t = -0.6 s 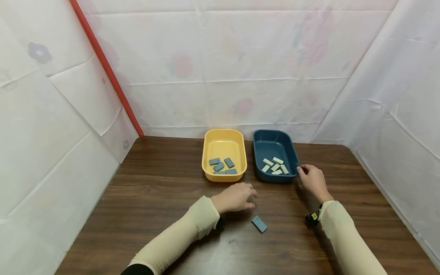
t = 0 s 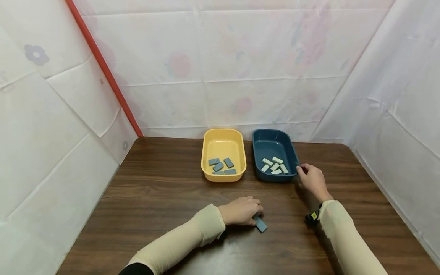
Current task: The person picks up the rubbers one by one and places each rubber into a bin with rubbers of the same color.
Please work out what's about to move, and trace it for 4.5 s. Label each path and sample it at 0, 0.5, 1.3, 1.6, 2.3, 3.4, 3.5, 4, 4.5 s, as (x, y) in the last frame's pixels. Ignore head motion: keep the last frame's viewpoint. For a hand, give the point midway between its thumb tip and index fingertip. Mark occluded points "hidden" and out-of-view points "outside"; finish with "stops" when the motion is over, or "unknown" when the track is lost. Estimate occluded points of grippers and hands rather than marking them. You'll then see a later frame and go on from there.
blue-gray rubber: (260, 224) (260, 224) (261, 219) (260, 212) (249, 187) (216, 154) stops
left hand: (254, 222) (253, 225) (256, 221) (255, 215) (244, 189) (211, 156) stops

